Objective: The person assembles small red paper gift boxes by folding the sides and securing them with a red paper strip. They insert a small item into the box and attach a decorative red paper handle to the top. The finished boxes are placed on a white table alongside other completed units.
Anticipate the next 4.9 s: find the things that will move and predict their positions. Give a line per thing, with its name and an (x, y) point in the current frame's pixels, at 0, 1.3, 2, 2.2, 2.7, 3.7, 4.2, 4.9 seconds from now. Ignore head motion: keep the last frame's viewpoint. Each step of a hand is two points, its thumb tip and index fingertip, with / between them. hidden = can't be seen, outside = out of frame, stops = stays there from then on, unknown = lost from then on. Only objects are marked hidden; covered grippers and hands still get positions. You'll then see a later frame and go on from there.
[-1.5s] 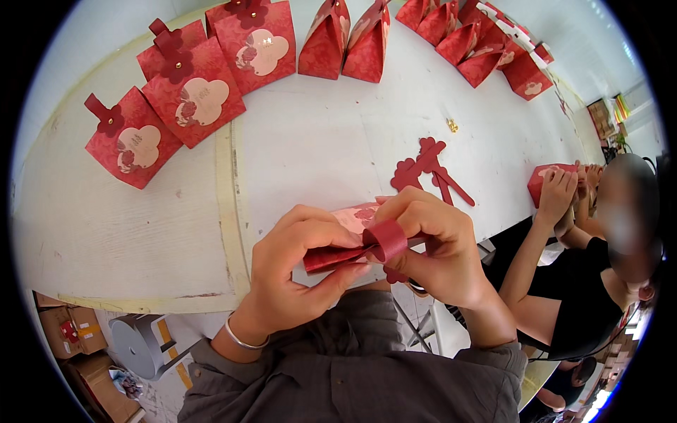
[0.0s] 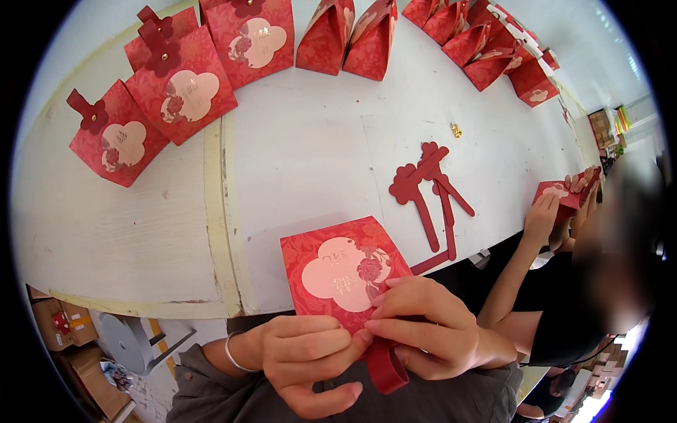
red floral gift box: (345, 277) (358, 268) (353, 260) (349, 258) (346, 250) (337, 263) (331, 256) (245, 86)
left hand: (366, 337)/(357, 384) (368, 326)/(343, 355) (366, 318)/(323, 343) (365, 310)/(320, 336) (373, 273)/(357, 247) (385, 247)/(369, 189) (362, 226)/(378, 203) (219, 96)/(204, 66)
right hand: (392, 348)/(377, 323) (388, 335)/(388, 329) (380, 325)/(390, 320) (385, 321)/(383, 319) (378, 287)/(387, 255) (343, 242)/(353, 231) (348, 234)/(347, 219) (404, 104)/(416, 80)

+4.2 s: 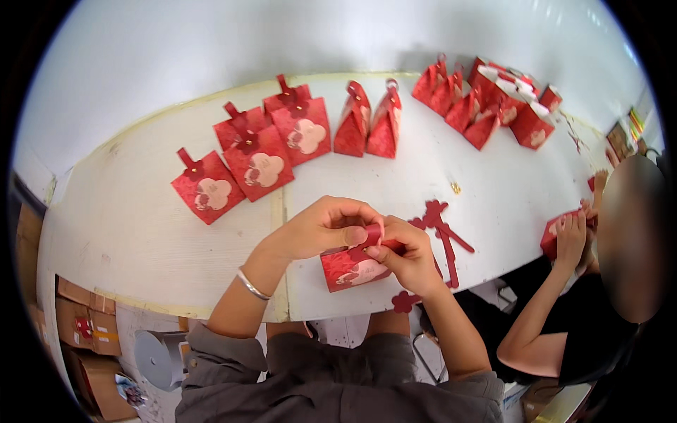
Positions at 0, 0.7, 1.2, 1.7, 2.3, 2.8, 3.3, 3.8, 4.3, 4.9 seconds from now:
red floral gift box: (355, 262) (305, 164) stops
red floral gift box: hidden hidden (509, 105) (509, 105) (527, 87) (347, 256) (349, 249) (345, 263) (346, 272) (345, 277)
left hand: (369, 236)/(381, 229) (287, 169)/(276, 147) (292, 315)/(287, 306) (291, 319)/(287, 312) (299, 315)/(292, 304) unknown
right hand: (367, 252)/(367, 244) (408, 173)/(415, 155) (435, 144)/(437, 146) (509, 110)/(518, 97) (536, 90)/(542, 99) (327, 283)/(335, 270) (380, 261)/(392, 224) (375, 295)/(379, 254) (370, 285)/(369, 271) (371, 268)/(372, 257)

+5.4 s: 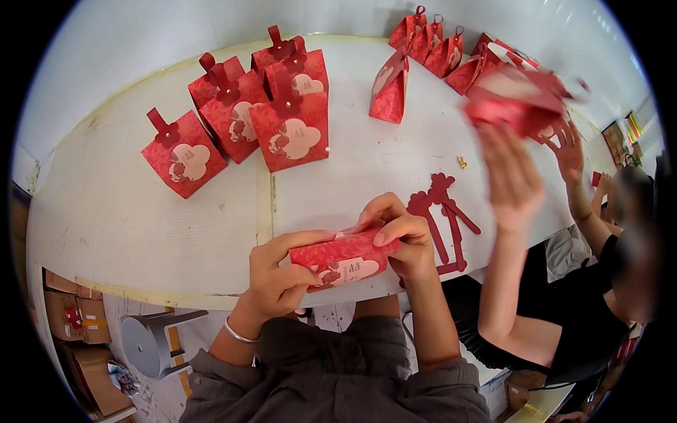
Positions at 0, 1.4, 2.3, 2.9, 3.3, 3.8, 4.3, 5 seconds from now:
red floral gift box: (341, 259) (345, 262) (345, 223) (357, 241) (348, 234) (344, 239) (347, 239) (331, 240)
red handle strip with flower end: (443, 269) (443, 269) (443, 269) (443, 269) (443, 269) (419, 284) (478, 174) (426, 156)
left hand: (311, 269)/(319, 272) (324, 263)/(340, 257) (362, 257)/(330, 224) (344, 233)/(341, 214) (334, 225)/(331, 220) (327, 234)/(323, 229) (340, 231)/(339, 221) (346, 235)/(340, 224)
right hand: (375, 250)/(373, 245) (372, 244)/(368, 241) (334, 260)/(355, 203) (377, 218)/(371, 210) (376, 217)/(373, 199) (419, 297)/(419, 284) (401, 230)/(399, 224) (378, 230)/(383, 231)

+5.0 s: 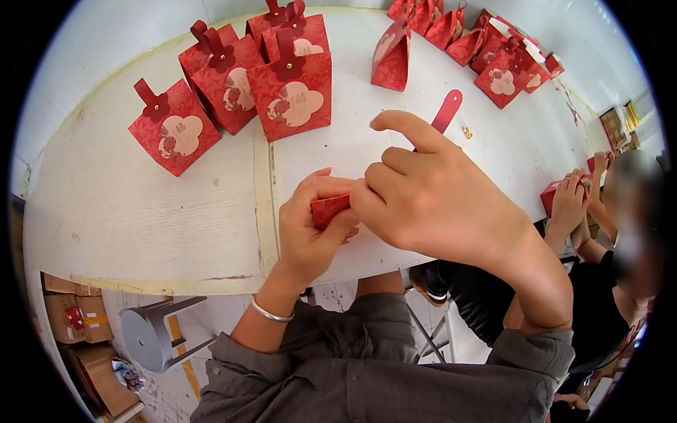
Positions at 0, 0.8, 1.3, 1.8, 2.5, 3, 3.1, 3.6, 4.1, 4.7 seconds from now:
red floral gift box: (338, 211) (358, 215) (354, 211) (356, 212) (361, 209) (368, 206) (368, 206) stops
red handle strip with flower end: (443, 116) (374, 144) (328, 146) (324, 153) (338, 149) (366, 140) (367, 139) (381, 140) (384, 137) (375, 135)
small gold fastener: hidden hidden hidden (463, 134) (476, 139) (418, 203) (394, 228) (384, 213) (379, 206) (375, 206)
left hand: (354, 205)/(348, 193) (360, 206)/(345, 191) (339, 206)/(331, 198) (338, 210)/(327, 204) (347, 212)/(336, 202) (356, 212)/(350, 200) (359, 211)/(352, 199) (362, 211)/(357, 199) stops
right hand: (392, 198)/(399, 198) (389, 196)/(378, 184) (449, 142)/(452, 128) (464, 138)/(465, 136) (498, 132)/(492, 135) (398, 241)/(403, 226) (397, 235)/(403, 209) (387, 225)/(387, 212) (378, 222)/(385, 210) (376, 218)/(383, 210)

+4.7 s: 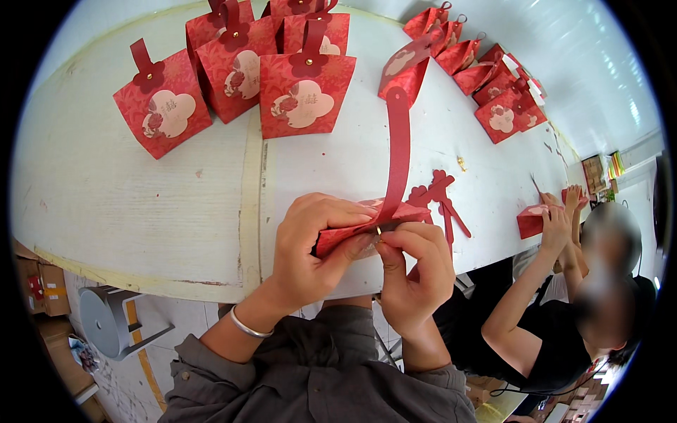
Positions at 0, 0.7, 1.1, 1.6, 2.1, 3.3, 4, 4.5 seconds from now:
red floral gift box: (370, 225) (375, 224) (376, 228) (368, 234) (361, 236) (368, 252) (368, 263) (370, 270)
red handle strip with flower end: (399, 162) (442, 252) (457, 226) (458, 226) (425, 216) (413, 295) (397, 322) (412, 344)
left hand: (366, 237)/(362, 222) (365, 244)/(363, 226) (375, 255)/(370, 234) (383, 277)/(370, 256) (388, 282)/(377, 256) (373, 283)/(374, 272) (372, 297)/(367, 300) (377, 314)/(372, 318)
right hand: (377, 244)/(388, 238) (376, 253)/(384, 252) (385, 251)/(393, 254) (387, 276)/(388, 282) (381, 277)/(391, 282) (388, 277)/(391, 271) (410, 344)/(440, 310) (429, 334)/(418, 318)

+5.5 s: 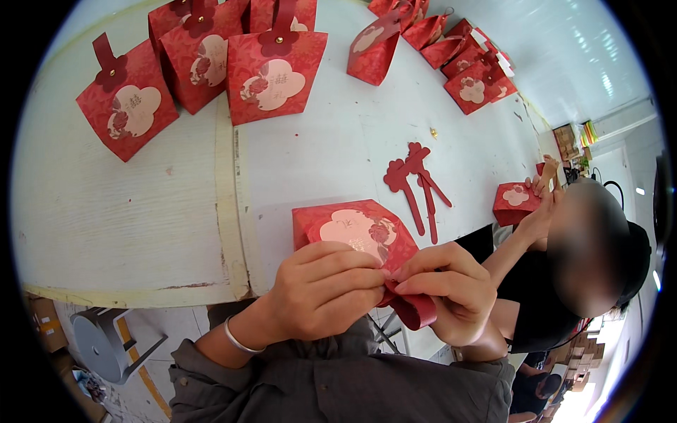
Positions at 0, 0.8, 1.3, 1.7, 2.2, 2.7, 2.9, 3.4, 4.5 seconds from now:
red floral gift box: (355, 243) (358, 244) (357, 245) (358, 245) (359, 240) (361, 237) (364, 239) (364, 237) (370, 239)
red handle strip with flower end: (415, 309) (408, 322) (399, 331) (394, 319) (398, 270) (386, 273) (395, 287) (388, 248) (387, 231)
left hand: (374, 290)/(373, 292) (374, 297)/(381, 295) (369, 304)/(373, 306) (372, 288)/(369, 291) (373, 273)/(368, 267) (368, 272)/(367, 268) (356, 262)/(364, 267) (356, 235)/(362, 227) (364, 228)/(355, 219)
right hand: (414, 294)/(400, 287) (425, 304)/(410, 290) (408, 310)/(394, 291) (386, 308)/(389, 284) (381, 282)/(389, 265) (388, 284)/(388, 265) (395, 277)/(395, 264) (394, 247)/(392, 224) (385, 239)/(388, 223)

